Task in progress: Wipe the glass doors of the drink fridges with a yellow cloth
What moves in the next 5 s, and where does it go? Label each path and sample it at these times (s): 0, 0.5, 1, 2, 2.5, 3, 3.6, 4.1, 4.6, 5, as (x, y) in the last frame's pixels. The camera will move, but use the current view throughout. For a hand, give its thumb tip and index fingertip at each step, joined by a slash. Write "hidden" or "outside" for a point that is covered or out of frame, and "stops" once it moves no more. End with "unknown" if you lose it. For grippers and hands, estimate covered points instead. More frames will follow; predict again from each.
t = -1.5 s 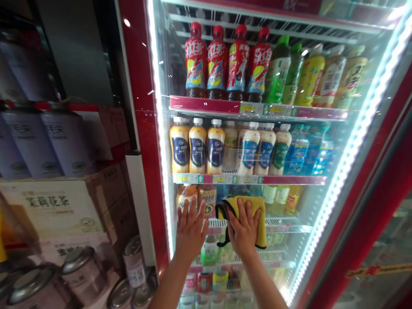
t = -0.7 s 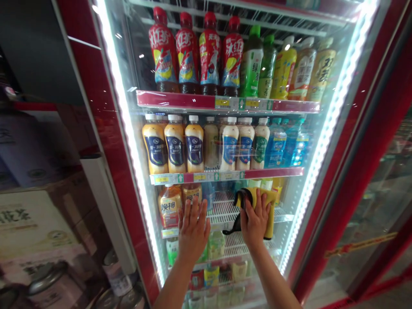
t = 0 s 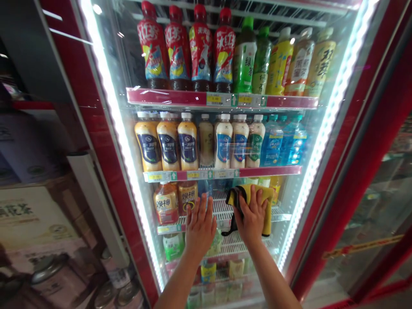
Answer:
yellow cloth with black trim: (252, 209) (257, 207) (272, 204) (289, 198) (309, 190) (319, 193) (329, 168) (323, 161) (318, 161) (312, 169)
left hand: (215, 216)/(211, 199) (224, 213)/(223, 197) (234, 212)/(237, 195) (253, 207)/(261, 193) (265, 205)/(273, 190) (273, 203)/(278, 189) (273, 203)/(279, 188) (266, 197)/(271, 182) (256, 193)/(262, 176) (247, 191)/(251, 174)
right hand: (238, 206)/(239, 194) (245, 204)/(243, 193) (257, 200)/(258, 188) (278, 195)/(276, 182) (297, 187)/(298, 174) (307, 188)/(314, 175) (314, 166)/(325, 151) (303, 161)/(309, 145) (297, 160)/(302, 145) (291, 166)/(295, 154)

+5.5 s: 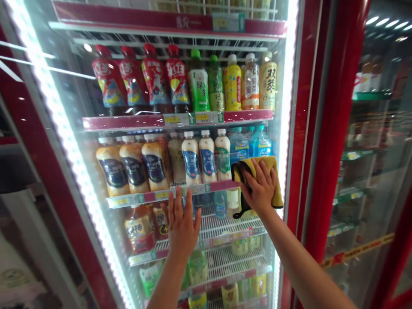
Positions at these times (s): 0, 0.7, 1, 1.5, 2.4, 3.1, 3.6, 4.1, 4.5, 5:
yellow cloth with black trim: (259, 183) (222, 188) (227, 195) (209, 200) (178, 216) (158, 211) (121, 209) (102, 202) (97, 209) (100, 201)
left hand: (197, 209)/(190, 192) (179, 213)/(171, 195) (165, 219)/(158, 202) (144, 228)/(135, 212) (129, 239)/(121, 222) (109, 255)/(101, 236) (82, 268)/(62, 250) (59, 278)/(31, 260) (53, 278)/(20, 261) (58, 259)/(27, 242)
right hand: (238, 183)/(238, 171) (205, 191)/(200, 177) (212, 193)/(203, 183) (191, 198)/(185, 187) (159, 220)/(147, 210) (140, 214)/(126, 201) (101, 217)/(80, 206) (72, 221)/(50, 213) (66, 225)/(45, 217) (77, 211)/(57, 198)

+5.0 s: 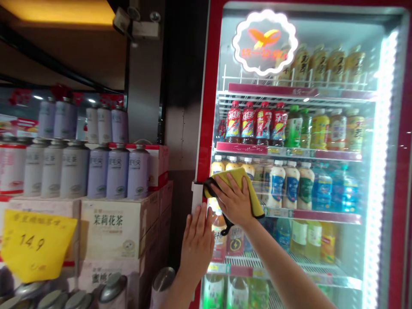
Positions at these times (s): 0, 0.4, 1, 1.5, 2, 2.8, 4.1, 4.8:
yellow cloth with black trim: (236, 194) (256, 210) (272, 197) (299, 200) (313, 199) (369, 205) (404, 181) (400, 179)
left hand: (212, 229)/(211, 209) (222, 221)/(225, 202) (234, 211)/(236, 192) (257, 209)/(261, 191) (277, 207)/(284, 190) (304, 207)/(322, 193) (359, 208)/(370, 191) (358, 211)/(370, 194)
right hand: (218, 197)/(212, 185) (238, 204)/(235, 191) (258, 195)/(252, 182) (283, 195)/(277, 183) (297, 196)/(290, 182) (347, 192)/(348, 177) (384, 176)/(384, 161) (376, 172)/(377, 157)

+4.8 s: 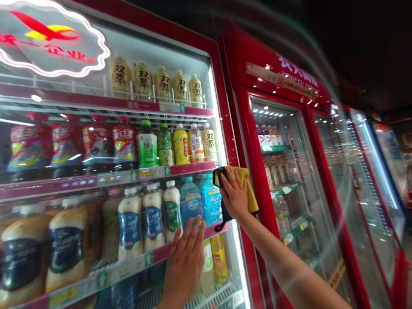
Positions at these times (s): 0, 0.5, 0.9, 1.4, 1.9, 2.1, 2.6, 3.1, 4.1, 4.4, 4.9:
yellow cloth with black trim: (236, 191) (222, 176) (237, 194) (236, 198) (233, 199) (230, 180) (227, 185) (219, 189) (177, 203) (164, 179) (176, 192)
left hand: (205, 245)/(206, 222) (191, 247)/(201, 225) (171, 231)/(170, 208) (169, 232)/(169, 209) (177, 206)/(181, 184) (180, 198)/(184, 176) (173, 203)/(175, 180) (158, 212)/(160, 188) (122, 218)/(120, 193) (98, 221)/(96, 195) (85, 233)/(81, 205)
right hand: (223, 189)/(220, 175) (208, 173)/(207, 158) (223, 191)/(219, 177) (220, 199)/(214, 188) (218, 202)/(210, 192) (216, 176)/(215, 162) (212, 182)/(210, 167) (202, 191)/(196, 178) (157, 216)/(145, 202) (144, 181)/(140, 162) (156, 196)/(150, 179)

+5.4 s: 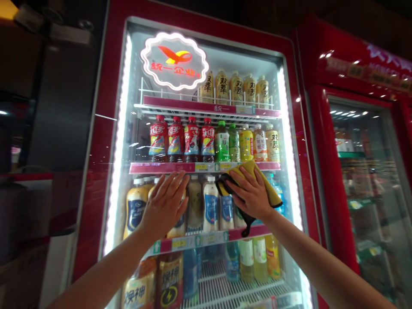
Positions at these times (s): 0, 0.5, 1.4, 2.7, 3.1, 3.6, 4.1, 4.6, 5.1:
yellow cloth with black trim: (250, 188) (233, 195) (203, 179) (152, 197) (137, 181) (121, 169) (117, 180) (149, 185) (172, 171)
left hand: (186, 197)/(191, 176) (175, 201)/(180, 180) (145, 202)/(153, 182) (95, 221)/(101, 195) (92, 220)/(80, 190) (88, 220)/(57, 191) (84, 220)/(45, 193) (82, 209)/(50, 179) (105, 179)/(103, 151)
right hand: (231, 192)/(223, 182) (216, 198)/(203, 189) (187, 177)/(183, 159) (132, 204)/(121, 191) (115, 186)/(106, 171) (96, 180)/(87, 169) (88, 199)/(79, 189) (121, 190)/(116, 171) (150, 172)/(147, 153)

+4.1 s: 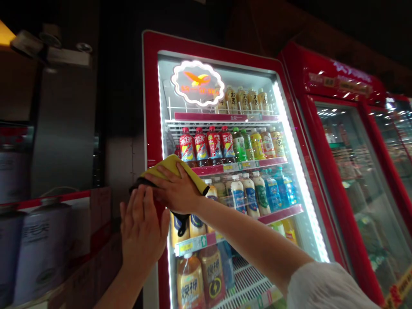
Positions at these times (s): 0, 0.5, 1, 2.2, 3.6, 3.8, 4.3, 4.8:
yellow cloth with black trim: (172, 181) (199, 182) (214, 169) (230, 169) (284, 168) (277, 157) (286, 160) (293, 159)
left hand: (167, 211)/(149, 188) (165, 202)/(154, 177) (172, 179)/(167, 156) (200, 171)/(197, 152) (243, 171)/(248, 154) (251, 170)/(255, 153) (262, 168)/(265, 152) (273, 165)/(279, 148)
right hand: (156, 198)/(145, 191) (180, 188)/(173, 173) (197, 171)/(192, 156) (215, 172)/(208, 160) (268, 162)/(267, 148) (265, 153)/(263, 141) (273, 157)/(269, 145) (282, 155)/(278, 144)

